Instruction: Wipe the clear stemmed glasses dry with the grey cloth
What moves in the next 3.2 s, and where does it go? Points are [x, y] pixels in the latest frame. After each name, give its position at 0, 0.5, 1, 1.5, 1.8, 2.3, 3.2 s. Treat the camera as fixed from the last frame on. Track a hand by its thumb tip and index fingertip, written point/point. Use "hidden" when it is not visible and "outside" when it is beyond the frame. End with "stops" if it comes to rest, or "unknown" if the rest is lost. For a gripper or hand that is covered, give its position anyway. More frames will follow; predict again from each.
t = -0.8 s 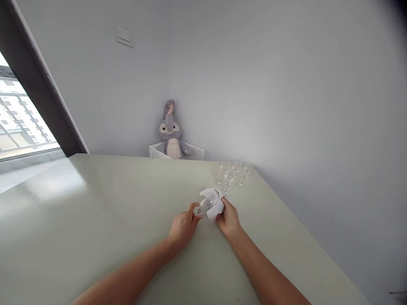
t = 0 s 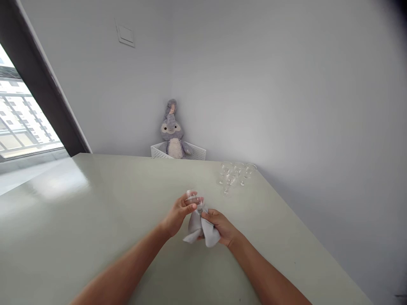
grey cloth: [203, 229] [187, 209] [179, 220] [192, 224] [189, 222] [186, 219] [212, 213]
clear stemmed glass: [196, 203] [170, 188] [204, 207] [245, 188] [241, 185] stops
left hand: [196, 205]/[197, 193] [172, 187]/[172, 188] [206, 219]/[198, 191] [194, 207]/[196, 200] [188, 201]/[189, 200] [184, 196]/[185, 197] [192, 196]/[188, 202]
right hand: [202, 214]/[199, 219] [197, 224]/[189, 210] [205, 213]/[204, 211] [242, 190]/[241, 193] [239, 188]/[239, 189] [203, 226]/[205, 216] [234, 216]/[236, 214]

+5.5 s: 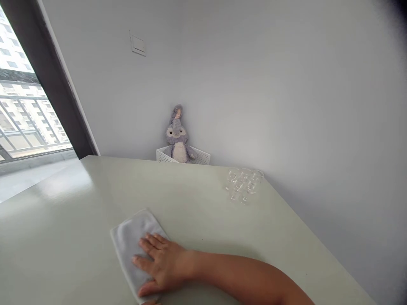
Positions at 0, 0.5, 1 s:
grey cloth: [137, 250] [232, 258] hidden
right hand: [140, 297]/[135, 257] [229, 260]/[229, 240] [235, 198]/[238, 192]

